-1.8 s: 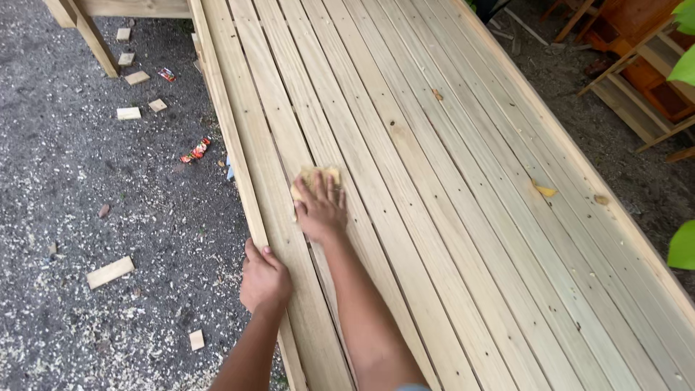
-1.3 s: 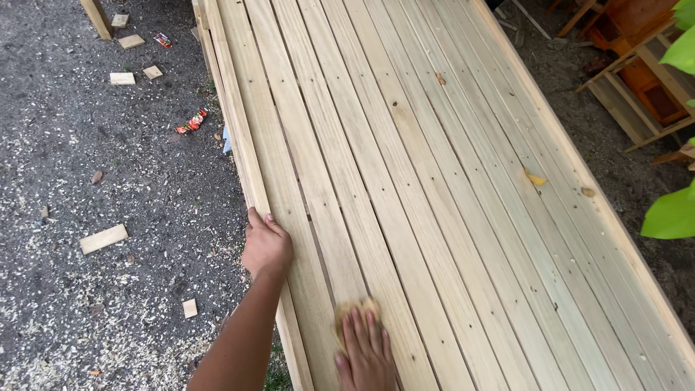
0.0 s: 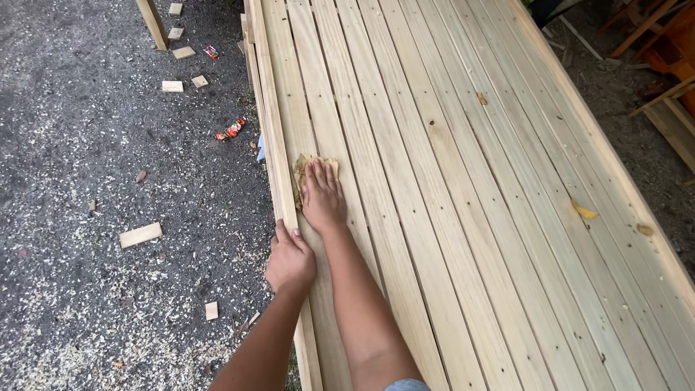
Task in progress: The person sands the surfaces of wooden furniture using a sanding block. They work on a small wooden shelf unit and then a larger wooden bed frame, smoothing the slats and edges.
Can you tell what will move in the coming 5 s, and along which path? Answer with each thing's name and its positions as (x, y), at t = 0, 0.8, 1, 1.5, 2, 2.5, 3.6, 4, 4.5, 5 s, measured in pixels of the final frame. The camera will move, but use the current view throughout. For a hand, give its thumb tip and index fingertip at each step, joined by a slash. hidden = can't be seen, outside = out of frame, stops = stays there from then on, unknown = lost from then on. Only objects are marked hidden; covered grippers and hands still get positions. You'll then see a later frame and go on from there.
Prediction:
tan sandpaper sheet: (315, 176) (365, 266) (369, 262) (377, 283) (353, 281) (351, 308) (348, 330) (329, 197) (346, 285) (348, 311)
right hand: (306, 185)/(311, 162) (360, 259)/(361, 236) (360, 261)/(369, 237) (355, 296)/(379, 261) (325, 296)/(337, 261) (323, 333)/(325, 297) (323, 352)/(326, 316) (305, 205)/(309, 179) (321, 298)/(326, 269) (322, 328)/(326, 295)

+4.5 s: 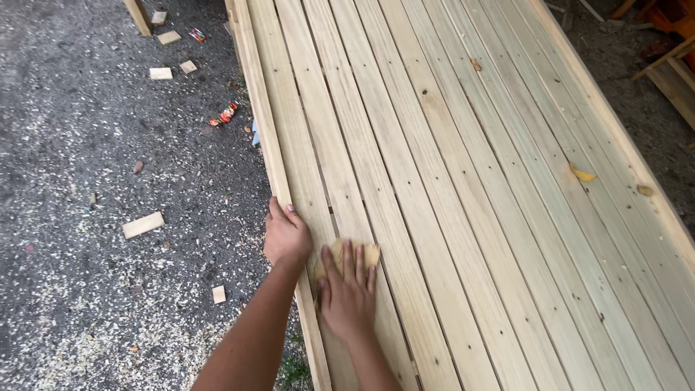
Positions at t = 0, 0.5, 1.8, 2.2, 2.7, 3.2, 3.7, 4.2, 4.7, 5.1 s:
tan sandpaper sheet: (347, 262) (350, 286) (340, 228) (355, 239) (345, 269) (313, 160) (347, 303) (302, 138) (352, 320) (322, 152)
right hand: (324, 276)/(327, 247) (325, 304)/(328, 272) (317, 249)/(319, 220) (331, 254)/(336, 227) (323, 287)/(326, 255) (291, 171)/(294, 147) (321, 327)/(321, 292) (280, 149)/(282, 124) (325, 343)/(330, 305) (301, 161)/(307, 134)

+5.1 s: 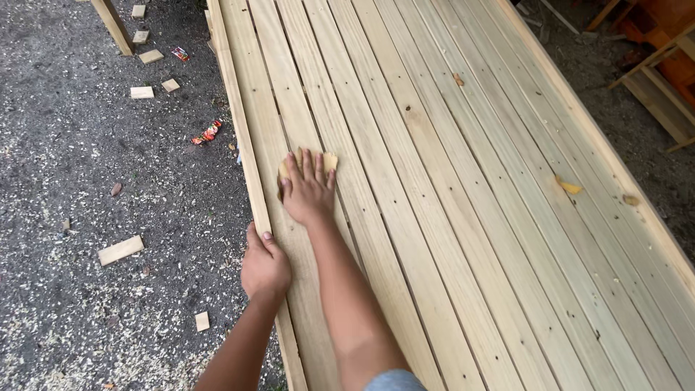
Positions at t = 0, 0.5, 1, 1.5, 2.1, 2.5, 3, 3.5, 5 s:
tan sandpaper sheet: (307, 169) (354, 363) (326, 168) (357, 323) (355, 198) (371, 310) (346, 215) (361, 276) outside
left hand: (266, 234)/(249, 223) (268, 229)/(254, 219) (266, 232)/(252, 222) (269, 228)/(256, 220) (270, 232)/(253, 222) (271, 231)/(256, 222) (268, 228)/(252, 218) (265, 228)/(252, 218) (294, 216)/(287, 181)
right hand: (285, 179)/(291, 152) (325, 384)/(332, 345) (304, 179)/(311, 153) (337, 333)/(349, 297) (335, 208)/(343, 181) (349, 323)/(357, 289) (324, 229)/(331, 200) (337, 290)/(346, 259) outside/(429, 370)

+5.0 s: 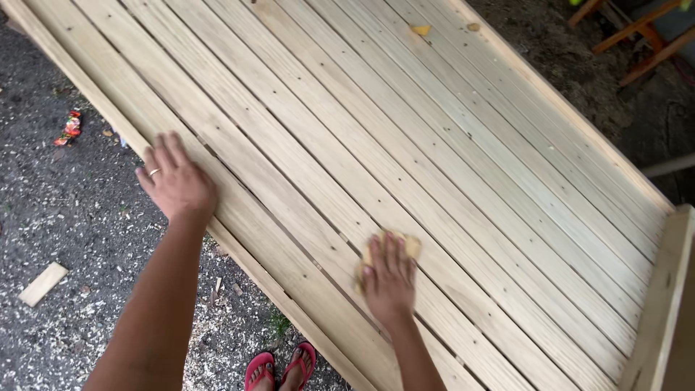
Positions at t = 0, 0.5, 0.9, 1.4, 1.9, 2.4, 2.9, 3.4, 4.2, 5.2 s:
tan sandpaper sheet: (388, 256) (413, 257) (372, 141) (430, 263) (396, 120) (441, 273) (370, 145) (406, 191) (409, 188) (380, 174)
left hand: (199, 162)/(173, 129) (350, 196)/(339, 167) (341, 206)/(328, 173) (362, 176)/(352, 141) (353, 190)/(344, 162) (344, 184)/(338, 155) (343, 184)/(336, 154) (345, 189)/(339, 160) (348, 188)/(343, 158) (344, 183)/(336, 153)
right hand: (369, 264)/(377, 237) (393, 260)/(408, 236) (351, 147)/(361, 123) (407, 275)/(419, 243) (371, 122)/(386, 103) (416, 280)/(435, 254) (348, 159)/(354, 135) (384, 201)/(397, 175) (391, 187)/(404, 168) (354, 186)/(367, 161)

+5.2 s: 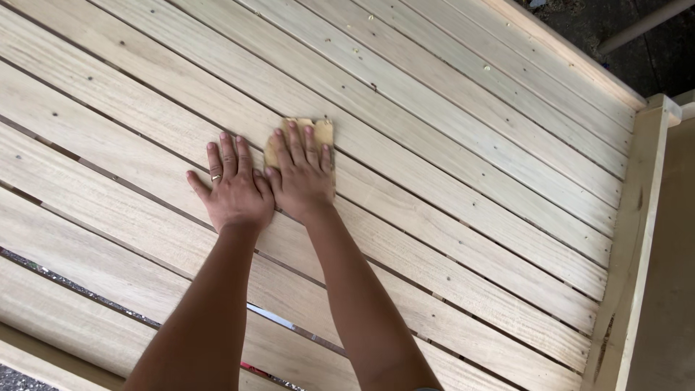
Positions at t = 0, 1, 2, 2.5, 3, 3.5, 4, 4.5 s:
tan sandpaper sheet: (301, 146) (411, 230) (416, 217) (415, 214) (401, 216) (379, 274) (435, 292) (504, 374)
left hand: (257, 172)/(237, 137) (249, 172)/(232, 134) (251, 172)/(233, 133) (250, 172)/(233, 134) (250, 171)/(232, 132) (269, 154)/(262, 124) (369, 265)/(372, 234) (490, 337)/(487, 320)
right hand: (273, 171)/(282, 134) (381, 240)/(399, 208) (409, 234)/(407, 219) (423, 215)/(420, 210) (410, 236)/(410, 224) (387, 309)/(379, 280) (421, 310)/(430, 294) outside/(499, 371)

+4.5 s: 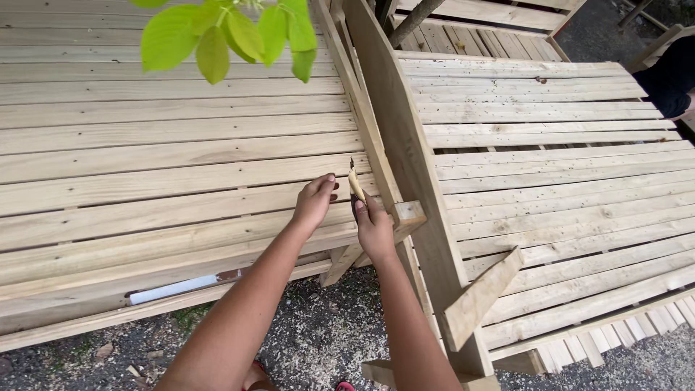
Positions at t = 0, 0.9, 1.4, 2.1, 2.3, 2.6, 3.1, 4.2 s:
tan sandpaper sheet: (356, 187) (355, 220) (319, 228) (311, 241) (363, 230) (375, 210) (371, 201) (310, 219)
left hand: (333, 174)/(337, 173) (336, 206)/(339, 218) (301, 221)/(298, 219) (261, 223)/(268, 216) (319, 240)/(320, 230) (333, 247)/(317, 202) (315, 229)/(298, 195) (202, 241)/(194, 222)
right hand: (358, 202)/(358, 191) (365, 203)/(364, 203) (316, 235)/(333, 197) (304, 263)/(297, 240) (370, 241)/(368, 221) (383, 222)/(384, 206) (379, 213)/(378, 196) (282, 240)/(296, 217)

